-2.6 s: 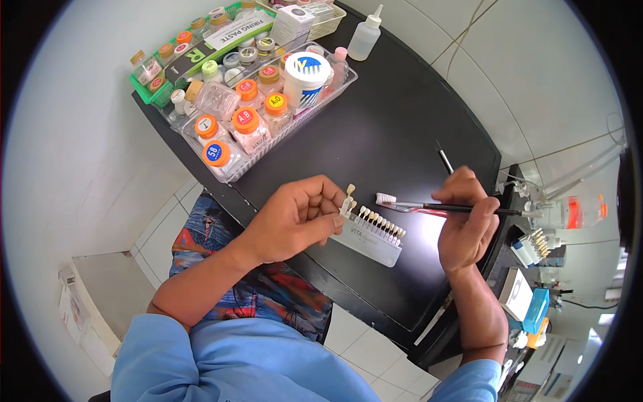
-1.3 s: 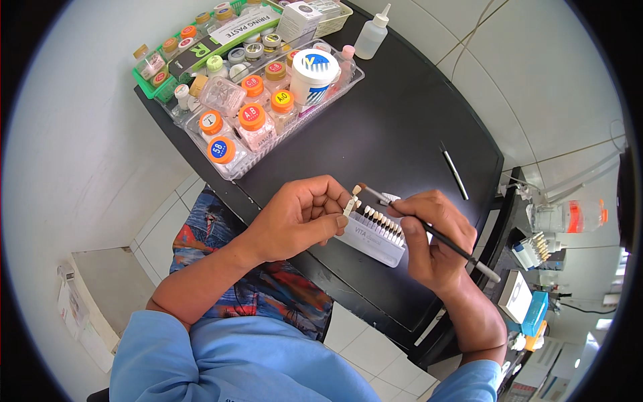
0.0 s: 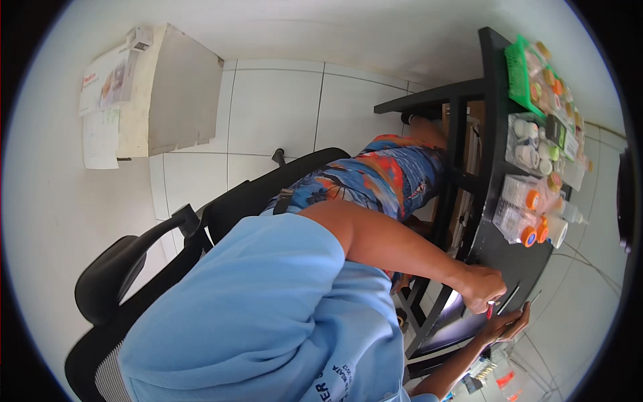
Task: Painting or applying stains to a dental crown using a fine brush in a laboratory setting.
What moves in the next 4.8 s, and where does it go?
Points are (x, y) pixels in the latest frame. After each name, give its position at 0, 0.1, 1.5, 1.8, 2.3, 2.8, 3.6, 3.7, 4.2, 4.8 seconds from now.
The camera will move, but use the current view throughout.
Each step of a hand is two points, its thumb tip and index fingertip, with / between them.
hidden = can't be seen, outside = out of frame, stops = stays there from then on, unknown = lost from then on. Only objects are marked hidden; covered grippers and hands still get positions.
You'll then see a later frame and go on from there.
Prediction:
fine black-handled paintbrush: (516, 315) (519, 318) (466, 332) (465, 331) (464, 332) (462, 333) (463, 332) (464, 331) (464, 330) (481, 345)
left hand: (480, 303)/(485, 298) (480, 308)/(485, 303) (474, 293)/(480, 288) (472, 292)/(477, 288) (467, 297)/(472, 295) (466, 301)/(471, 298) (467, 297)/(472, 294) (468, 296)/(472, 294) (467, 297)/(471, 294) (472, 295)/(477, 293)
right hand: (522, 312)/(529, 304) (522, 318)/(528, 309) (474, 325)/(480, 318) (475, 324)/(480, 318) (473, 327)/(478, 321) (471, 328)/(475, 323) (473, 325)/(477, 320) (473, 324)/(478, 320) (473, 323)/(478, 318) (486, 337)/(498, 329)

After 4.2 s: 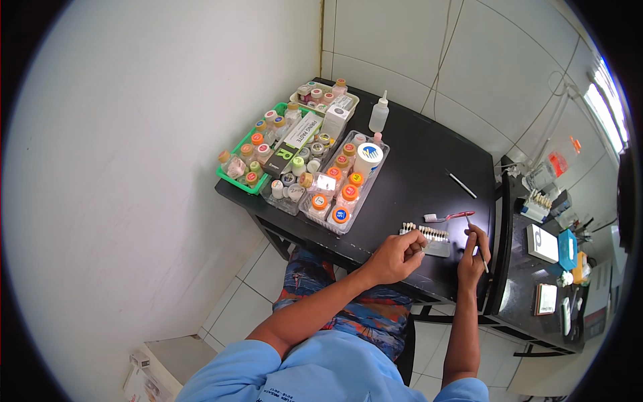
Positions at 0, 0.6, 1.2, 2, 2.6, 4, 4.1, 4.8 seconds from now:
fine black-handled paintbrush: (477, 244) (484, 236) (483, 194) (464, 220) (484, 199) (467, 222) (468, 222) (495, 200)
tooth shade tab: hidden (421, 243) (438, 200) (441, 219) (440, 220) (444, 231) (445, 232) (437, 218)
left hand: (421, 255)/(422, 249) (419, 251)/(421, 244) (434, 207)/(432, 206) (432, 224)/(434, 222) (435, 228)/(436, 223) (438, 237)/(441, 233) (439, 239)/(442, 234) (434, 227)/(434, 220)
right hand: (473, 234)/(470, 226) (478, 230)/(473, 214) (473, 192)/(470, 184) (454, 221)/(449, 208) (471, 200)/(466, 196) (452, 232)/(454, 224) (453, 231)/(454, 223) (497, 191)/(479, 199)

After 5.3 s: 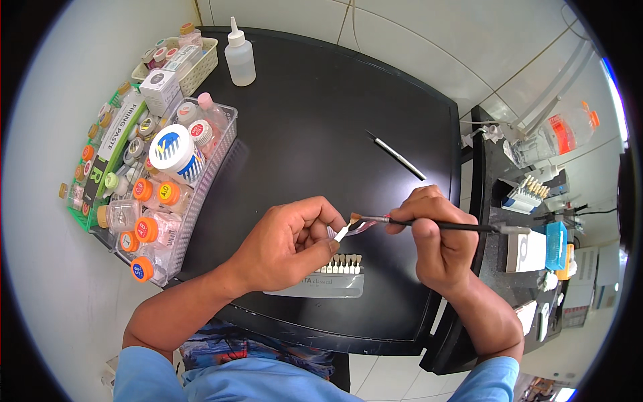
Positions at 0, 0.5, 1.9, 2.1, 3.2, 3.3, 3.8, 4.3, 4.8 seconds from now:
fine black-handled paintbrush: (440, 224) (440, 233) (422, 281) (428, 270) (442, 247) (436, 257) (425, 215) (409, 231) (416, 220)
right hand: (416, 223)/(401, 219) (400, 233)/(395, 224) (364, 287)/(374, 257) (369, 268)/(382, 245) (387, 264)/(396, 229) (387, 267)/(393, 230) (400, 212)/(395, 206) (366, 232)/(367, 220) (370, 232)/(368, 219)

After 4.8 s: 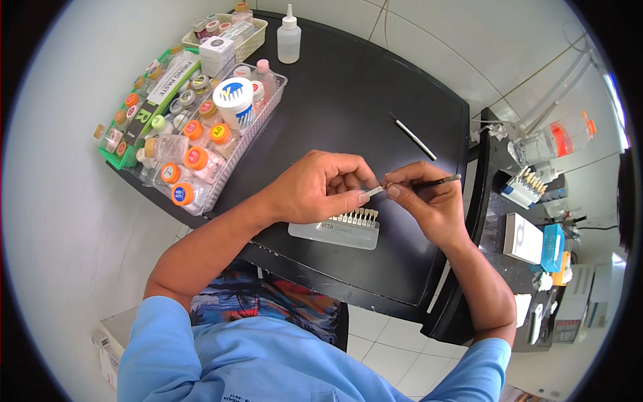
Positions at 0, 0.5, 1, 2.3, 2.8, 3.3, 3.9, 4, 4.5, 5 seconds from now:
fine black-handled paintbrush: (427, 184) (371, 167) (345, 177) (340, 189) (341, 195) (346, 193) (344, 190) (342, 190) (343, 188) (351, 167)
tooth shade tab: (374, 191) (333, 196) (323, 203) (318, 207) (319, 207) (308, 187) stops
left hand: (361, 200)/(369, 191) (306, 237)/(296, 200) (307, 242)/(302, 214) stops
right hand: (388, 191)/(387, 179) (349, 181)/(348, 174) (333, 191)/(329, 181) (348, 190)/(328, 190) (345, 197)/(327, 190) (344, 192)/(331, 186) (342, 206)/(340, 196) (340, 203)/(339, 196) (335, 199)/(338, 193) (340, 181)/(342, 174)

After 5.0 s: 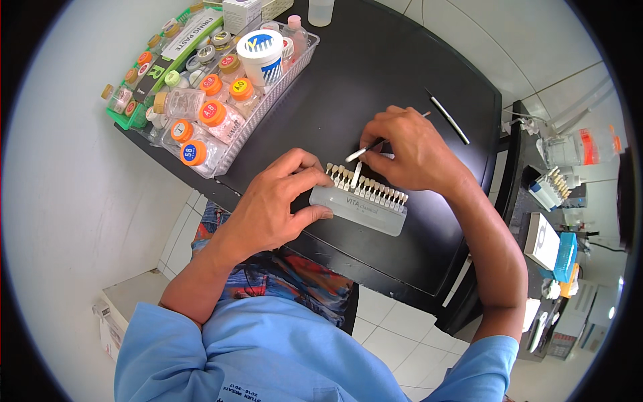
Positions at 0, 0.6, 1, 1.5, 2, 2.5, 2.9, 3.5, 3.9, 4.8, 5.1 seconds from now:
fine black-handled paintbrush: (382, 141) (376, 168) (382, 178) (468, 211) (450, 214) (448, 212) (441, 212) (440, 225) (442, 224) (445, 227) (437, 230)
tooth shade tab: (357, 174) (338, 177) (340, 193) (348, 205) (348, 207) (349, 209) (350, 212) (351, 213) (352, 213) (344, 202) (341, 200)
gray VITA shade guide holder: (358, 208) (347, 179) stops
left hand: (326, 216)/(326, 186) (323, 198)/(319, 172) (343, 205)/(341, 195) (348, 221)/(352, 212) (343, 223)/(350, 211) (343, 224)/(351, 212) (344, 227)/(352, 213) (344, 227)/(352, 213) (343, 229)/(352, 215) (339, 214)/(350, 191) (338, 211)/(347, 180)
right hand: (369, 154)/(371, 147) (357, 181)/(362, 170) (355, 191)/(359, 180) (511, 185)/(443, 169) (404, 219)/(405, 203) (398, 211)/(402, 195) (394, 212)/(397, 196) (391, 220)/(394, 206) (396, 216)/(399, 202) (396, 223)/(401, 211) (399, 223)/(394, 208)

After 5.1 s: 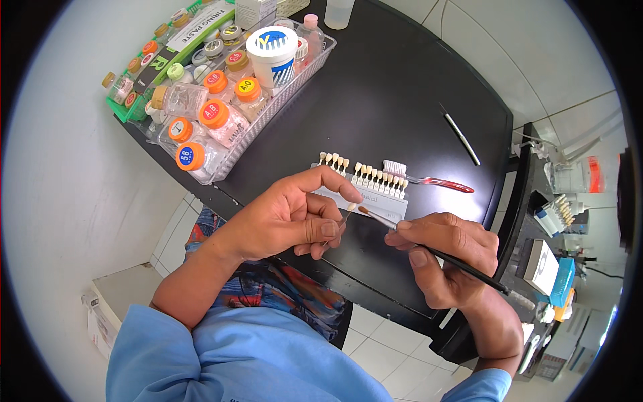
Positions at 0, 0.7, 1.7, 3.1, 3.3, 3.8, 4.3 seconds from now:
fine black-handled paintbrush: (445, 256) (450, 242) (455, 241) (444, 259) (452, 246) (446, 252) (449, 247)
tooth shade tab: (347, 216) (347, 220) (347, 220) (357, 223) stops
left hand: (343, 228)/(354, 195) (345, 230)/(358, 204) (342, 234)/(358, 206) (348, 249)/(351, 234) stops
right hand: (406, 246)/(403, 230) (406, 235)/(400, 224) (414, 228)/(415, 211) (389, 250)/(391, 235) (398, 239)/(402, 220) stops

